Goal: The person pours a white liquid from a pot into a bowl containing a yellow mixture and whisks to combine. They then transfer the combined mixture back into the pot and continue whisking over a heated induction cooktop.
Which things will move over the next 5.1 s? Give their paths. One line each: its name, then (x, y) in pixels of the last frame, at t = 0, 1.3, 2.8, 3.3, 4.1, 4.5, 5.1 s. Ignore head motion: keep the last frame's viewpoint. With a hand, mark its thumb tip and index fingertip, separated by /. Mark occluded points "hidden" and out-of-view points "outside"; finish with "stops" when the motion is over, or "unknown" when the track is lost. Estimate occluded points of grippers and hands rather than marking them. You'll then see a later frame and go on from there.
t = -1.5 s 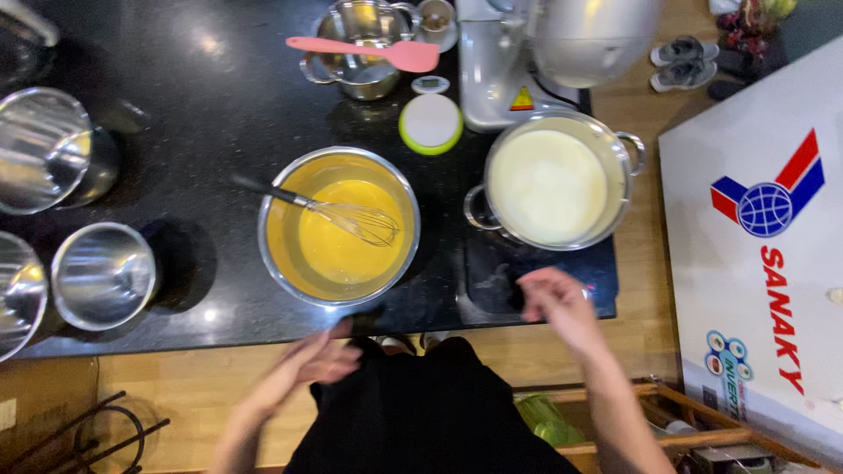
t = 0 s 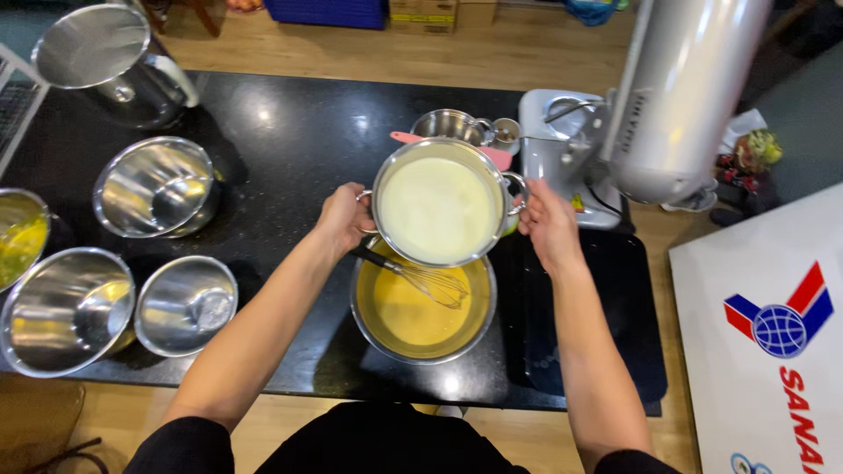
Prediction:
large two-handled steel pot: (440, 204) (403, 199) (391, 215) (393, 216) (380, 215) stops
wire whisk with black handle: (411, 274) (408, 273) (493, 276) (462, 277) (487, 260) (456, 271) (466, 270)
left hand: (360, 187)/(363, 198) (326, 181)/(328, 196) (318, 217)/(317, 237) (320, 217)/(319, 239) (303, 218)/(301, 242) stops
right hand: (544, 182)/(520, 184) (334, 284)/(353, 232) (544, 248)/(523, 279) (502, 234)/(494, 267) (505, 229)/(500, 264) (498, 231)/(494, 257) (506, 239)/(499, 267)

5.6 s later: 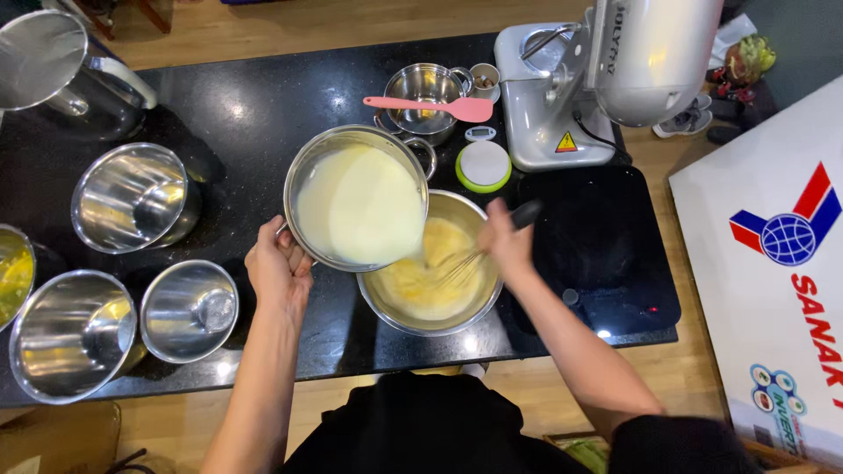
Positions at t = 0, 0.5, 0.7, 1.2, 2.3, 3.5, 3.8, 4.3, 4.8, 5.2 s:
large two-handled steel pot: (356, 199) (356, 201) (357, 203) (353, 201) (344, 202) (339, 208) (338, 207) (341, 210) (339, 207) (325, 213)
wire whisk with black handle: (482, 249) (462, 249) (486, 235) (481, 263) (474, 228) (492, 231) (488, 242) (447, 241) (454, 254) (443, 259)
left hand: (276, 217)/(280, 241) (276, 222)/(282, 248) (274, 224)/(281, 250) (272, 224)/(278, 248) (263, 228)/(270, 255) (259, 233)/(269, 262) (259, 233)/(270, 263) (263, 233)/(278, 266) (259, 233)/(278, 270) (259, 237)/(276, 273)
right hand: (483, 202)/(483, 230) (499, 209)/(494, 238) (510, 197)/(501, 233) (505, 216)/(513, 240) (509, 198)/(510, 222) (483, 198)/(484, 227) (476, 205)/(476, 228) (455, 214)/(457, 224) (488, 205)/(488, 231) (462, 216)/(467, 226)

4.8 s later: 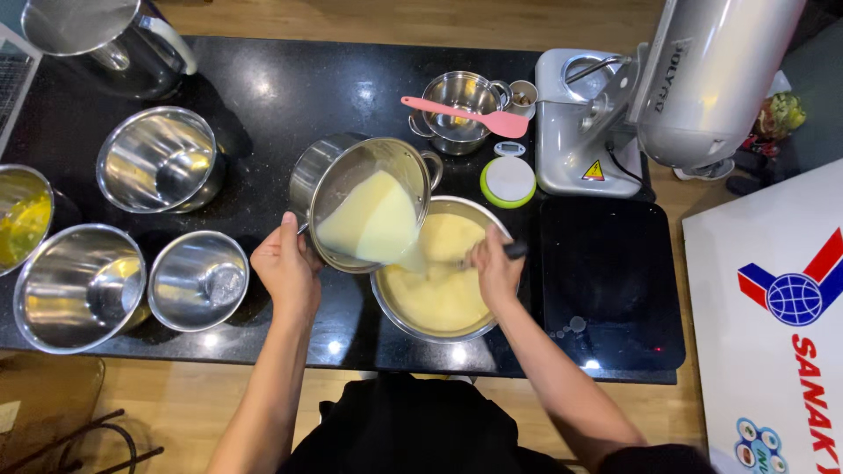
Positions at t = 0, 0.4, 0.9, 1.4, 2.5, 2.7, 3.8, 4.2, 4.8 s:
large two-handled steel pot: (364, 201) (349, 206) (346, 208) (355, 211) (375, 219) (368, 221) (314, 233) (306, 221) (344, 215)
wire whisk with black handle: (466, 263) (455, 267) (489, 242) (446, 267) (495, 247) (464, 280) (465, 193) (478, 254) (471, 261)
left hand: (284, 215)/(296, 254) (283, 219)/(294, 257) (299, 241)/(305, 271) (321, 249)/(328, 273) (355, 268)/(341, 287) (347, 269)/(333, 288) (250, 264)/(266, 295) (230, 255)/(246, 288) (263, 240)/(273, 277)
right hand: (507, 220)/(503, 246) (480, 227)/(483, 238) (490, 221)/(488, 236) (471, 229)/(480, 248) (519, 225)/(507, 248) (496, 234)/(497, 257) (486, 124)/(482, 153) (471, 209)/(478, 228) (487, 218)/(485, 229)

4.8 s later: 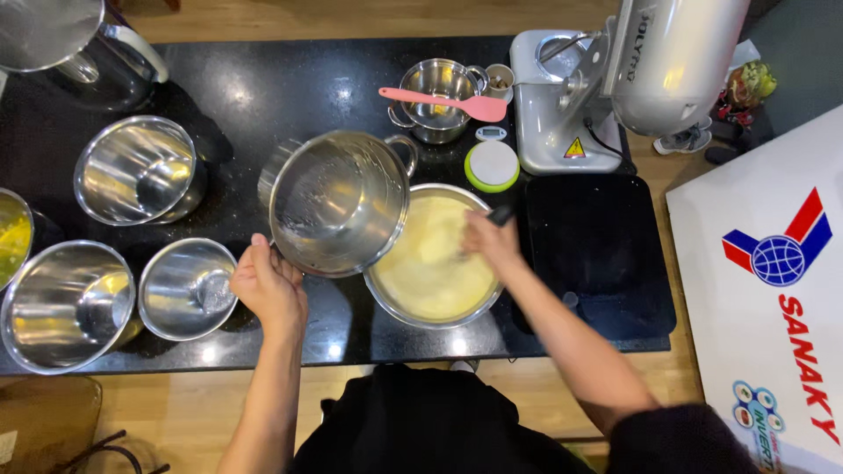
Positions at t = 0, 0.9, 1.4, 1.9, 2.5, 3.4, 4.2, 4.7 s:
large two-handled steel pot: (336, 204) (414, 162) (555, 194) (591, 223) (617, 236) stops
wire whisk with black handle: (466, 246) (461, 256) (473, 273) (466, 276) (484, 268) (524, 276) (511, 254) (448, 249)
left hand: (255, 235)/(268, 272) (321, 175)/(327, 194) (482, 165)/(483, 176) (524, 184)/(521, 194) (749, 82)/outside unknown
right hand: (480, 202)/(479, 213) (485, 231)/(492, 252) (482, 269)/(480, 287) (461, 265)/(466, 285) (481, 252)/(488, 273) (521, 258)/(529, 281) (505, 234)/(507, 246) (468, 223)/(468, 235)

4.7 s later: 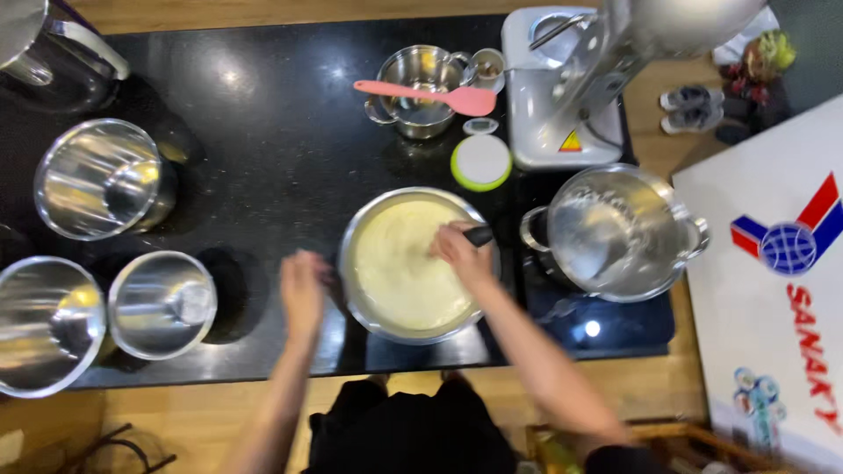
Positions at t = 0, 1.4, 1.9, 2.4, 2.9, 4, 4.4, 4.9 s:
wire whisk with black handle: (439, 249) (468, 233) (462, 234) (457, 238) (448, 248) (440, 253) (481, 243) (437, 244)
left hand: (305, 250)/(319, 260) (350, 252)/(357, 268) stops
right hand: (460, 221)/(459, 234) (492, 219)/(490, 231) (485, 220)/(479, 229) (480, 220)/(476, 227) (469, 227)/(464, 234) (448, 226)/(465, 241) (468, 215)/(469, 234) (462, 218)/(464, 232)

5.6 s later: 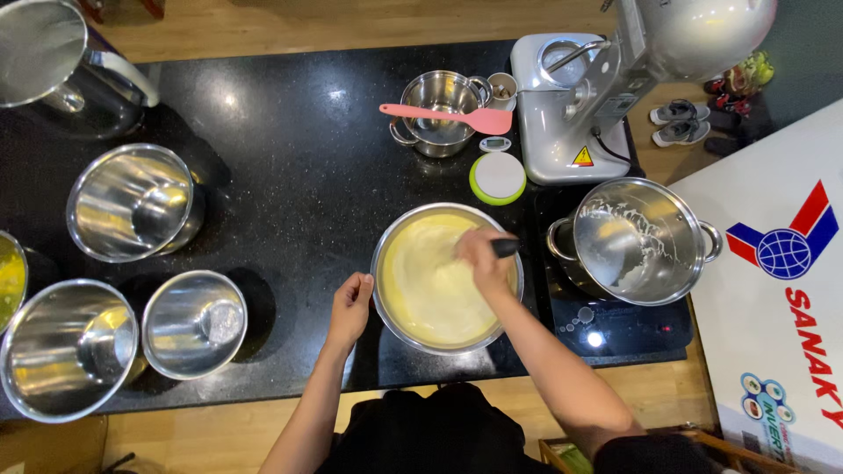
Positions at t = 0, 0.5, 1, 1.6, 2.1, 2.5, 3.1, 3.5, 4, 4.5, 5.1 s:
wire whisk with black handle: (462, 252) (445, 274) (464, 261) (467, 266) (506, 268) (462, 269) (494, 298) (530, 306) (536, 316) (728, 294) (690, 239)
left hand: (369, 276)/(373, 295) (370, 276)/(375, 293) (369, 278)/(373, 296) (365, 278)/(368, 296) (356, 283)/(362, 297) (355, 286)/(360, 300) (361, 289)/(357, 282) (356, 289)/(354, 279) (362, 282)/(357, 264) (531, 247)/(526, 235) (578, 226)/(566, 235)
right hand: (486, 235)/(482, 248) (427, 276)/(437, 285) (493, 229)/(494, 251) (500, 239)/(499, 262) (513, 243)/(504, 258) (497, 241)/(493, 263) (516, 265)/(515, 285) (614, 316)/(594, 343) (618, 330)/(599, 356) (841, 311)/(789, 327) (740, 235)/(731, 241)

